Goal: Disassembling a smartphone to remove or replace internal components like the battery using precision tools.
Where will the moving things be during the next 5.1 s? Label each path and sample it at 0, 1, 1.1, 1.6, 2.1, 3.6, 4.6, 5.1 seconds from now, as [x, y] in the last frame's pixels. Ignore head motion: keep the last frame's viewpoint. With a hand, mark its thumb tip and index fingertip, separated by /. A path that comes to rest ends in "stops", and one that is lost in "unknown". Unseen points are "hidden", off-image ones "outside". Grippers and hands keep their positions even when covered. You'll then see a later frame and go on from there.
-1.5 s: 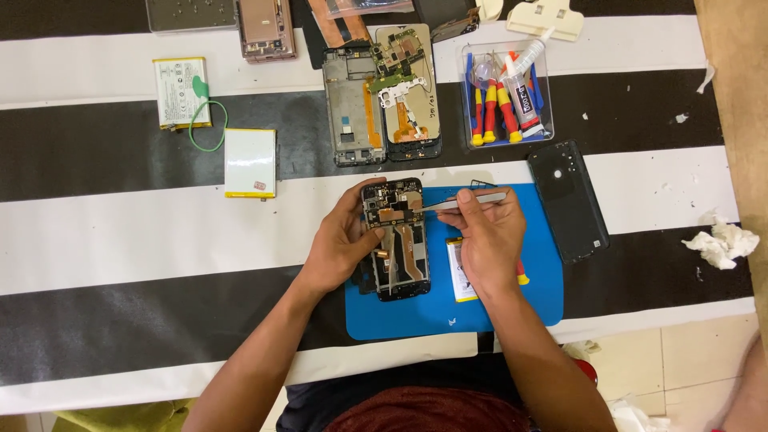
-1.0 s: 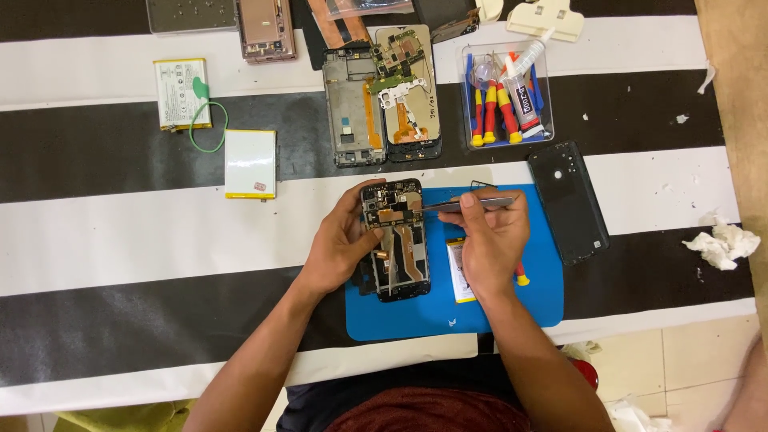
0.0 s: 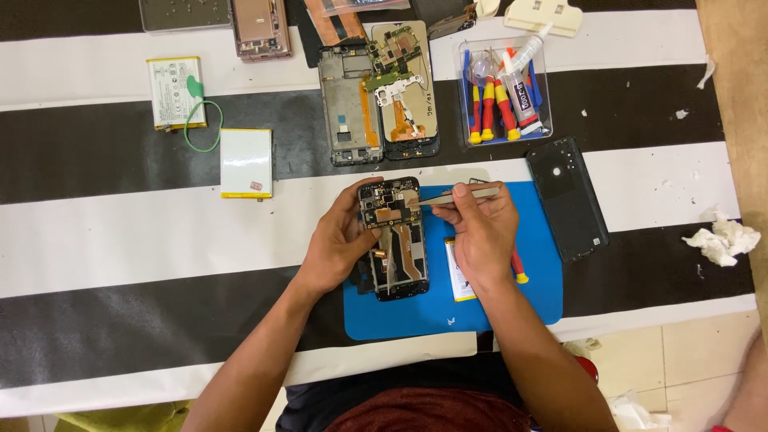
metal tweezers: [456, 198] [457, 198] [462, 195] [468, 194] [463, 197] [518, 200] [539, 202] [492, 272]
black phone motherboard with copper shields: [391, 204] [398, 205] [406, 204] [412, 213] [415, 214] [473, 207] [454, 210] [454, 210]
right hand: [461, 185]/[473, 182] [466, 185]/[475, 181] [475, 183]/[482, 180] [474, 180]/[484, 179] [464, 182]/[476, 179] [528, 187]/[535, 189] [536, 192]/[558, 195] [488, 267]/[498, 259]

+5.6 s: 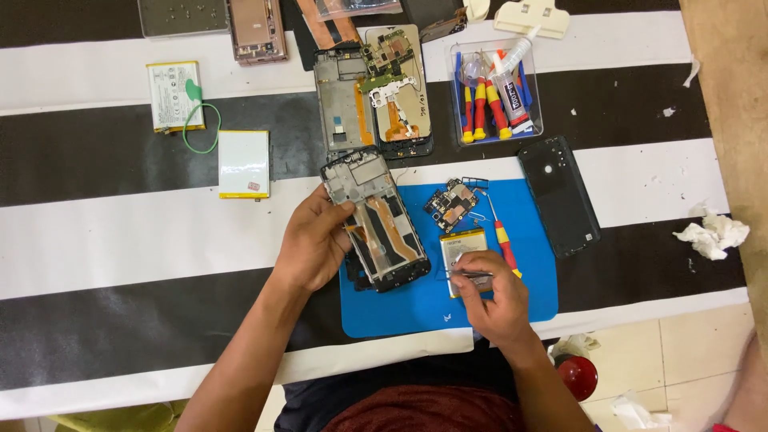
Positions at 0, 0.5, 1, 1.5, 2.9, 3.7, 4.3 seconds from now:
opened black phone frame with copper flex cable: [376, 220] [386, 219] [388, 228] stops
metal tweezers: [468, 276] [506, 233] [468, 186] stops
left hand: [349, 201]/[362, 175] [334, 174]/[373, 165] [374, 207]/[382, 184] [389, 211]/[391, 192] [392, 218]/[386, 194] stops
right hand: [457, 272]/[465, 266] [497, 236]/[495, 232] [466, 189]/[468, 175] [456, 188]/[471, 182] [457, 188]/[467, 183] [455, 189]/[465, 182] [450, 189]/[464, 186]

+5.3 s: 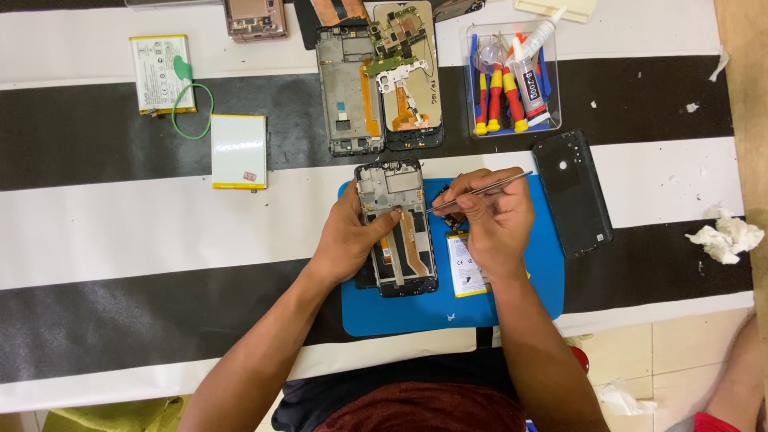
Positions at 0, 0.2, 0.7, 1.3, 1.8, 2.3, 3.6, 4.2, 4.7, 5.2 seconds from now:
opened black phone frame with copper flex cable: [396, 228] [396, 229] [392, 233] [393, 244] [389, 246] [387, 245] [399, 243] [389, 226] stops
metal tweezers: [479, 192] [478, 192] [498, 187] [492, 196] [493, 210] [484, 224] [486, 222] [481, 244] [478, 230] [479, 225]
left hand: [399, 215]/[392, 187] [398, 215]/[393, 187] [398, 220]/[394, 187] [396, 230]/[404, 185] [388, 230]/[405, 190] [387, 227]/[403, 191] [398, 225]/[404, 184] [386, 208]/[378, 173] stops
right hand: [463, 189]/[477, 183] [464, 189]/[478, 183] [488, 185]/[499, 176] [483, 192]/[497, 186] [476, 207]/[497, 203] [465, 215]/[486, 217] [470, 210]/[492, 217] [461, 232]/[483, 239] [460, 222]/[481, 224] [464, 218]/[484, 220]

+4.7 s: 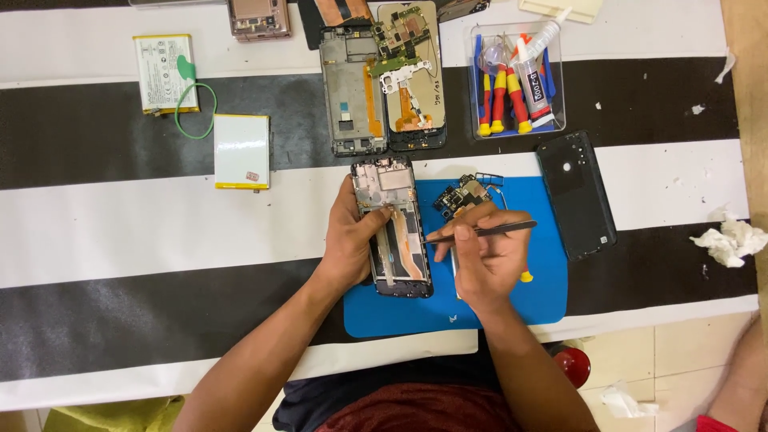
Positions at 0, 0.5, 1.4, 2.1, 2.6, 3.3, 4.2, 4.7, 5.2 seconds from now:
opened black phone frame with copper flex cable: [391, 227] [393, 229] [392, 229] [391, 231] [391, 232] [391, 232] [388, 229] [386, 226] [377, 214]
metal tweezers: [480, 233] [481, 227] [477, 230] [470, 226] [463, 222] [462, 226] [466, 245] [464, 250] [475, 225]
left hand: [389, 208]/[379, 173] [392, 210]/[382, 176] [391, 209]/[384, 179] [389, 209]/[387, 177] [388, 211]/[392, 179] [387, 211]/[390, 179] [383, 210]/[385, 176] [379, 207]/[378, 175] [371, 200]/[354, 168]
right hand: [462, 224]/[484, 227] [466, 220]/[486, 223] [465, 223]/[479, 226] [465, 222]/[479, 221] [458, 219]/[468, 218] [457, 224]/[468, 223] [456, 245]/[470, 242] [455, 250]/[470, 245] [471, 220]/[480, 215]

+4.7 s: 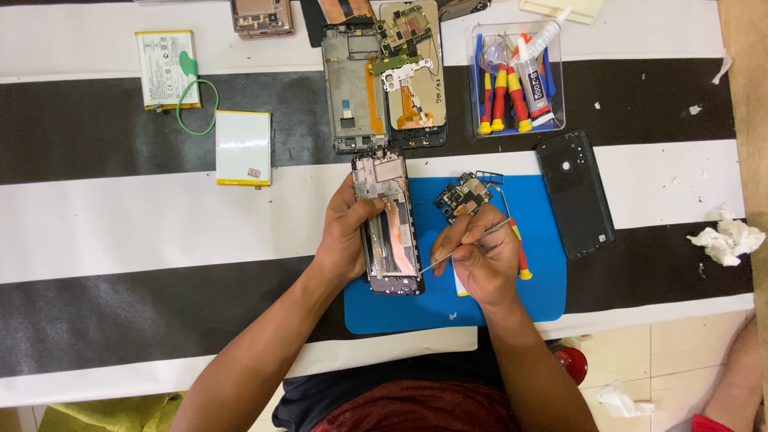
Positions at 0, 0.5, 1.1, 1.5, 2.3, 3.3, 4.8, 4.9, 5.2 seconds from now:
opened black phone frame with copper flex cable: [388, 222] [379, 211] [403, 231] [409, 237] [413, 233] [415, 233] [410, 237] stops
metal tweezers: [466, 246] [476, 221] [486, 161] [476, 167] [487, 166] [486, 170] [494, 174] [495, 178] [482, 205]
left hand: [381, 203]/[380, 172] [373, 196]/[357, 165] [398, 223]/[396, 193] [405, 227]/[403, 189] [385, 222]/[413, 177] [391, 217]/[413, 178] [393, 208]/[402, 197] [394, 208]/[400, 200] [391, 211]/[394, 205]
right hand: [457, 246]/[471, 241] [473, 216]/[482, 211] [476, 157]/[483, 150] [464, 159]/[472, 156] [474, 159]/[484, 158] [478, 161]/[489, 167] [487, 165]/[496, 165] [483, 167]/[493, 169] [460, 194]/[482, 197]

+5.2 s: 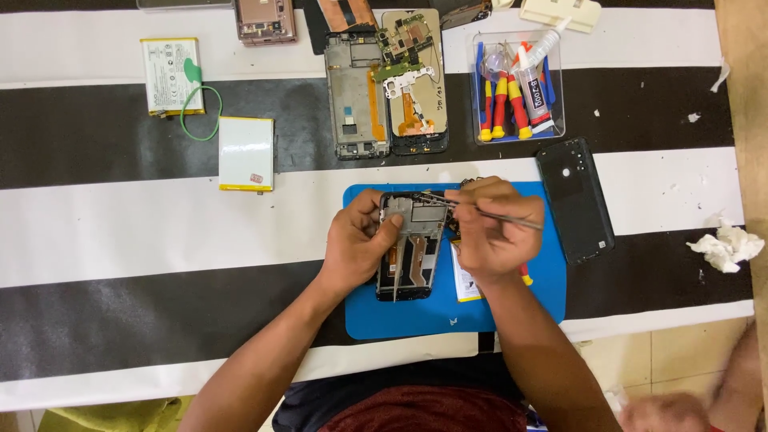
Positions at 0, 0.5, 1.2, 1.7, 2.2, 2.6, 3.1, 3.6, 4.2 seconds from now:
opened black phone frame with copper flex cable: [410, 245] [411, 246] [411, 247] [411, 246] [393, 246] [393, 260] [386, 263] [384, 259] [378, 246]
metal tweezers: [482, 212] [472, 226] [460, 237] [473, 232] [554, 174] [491, 183] [434, 228] stops
left hand: [392, 217]/[395, 211] [393, 218]/[397, 210] [394, 219]/[398, 211] [393, 220]/[397, 213] [383, 204]/[401, 198] [344, 185]/[427, 197] [341, 179]/[423, 196] [349, 184]/[419, 182] [317, 171]/[414, 189]
right hand: [461, 201]/[483, 203] [445, 212]/[459, 224] [431, 221]/[442, 234] [448, 216]/[461, 226] [552, 165]/[572, 159] [474, 187]/[495, 149] [438, 222]/[442, 226] [525, 222]/[524, 215] [547, 240]/[542, 235]

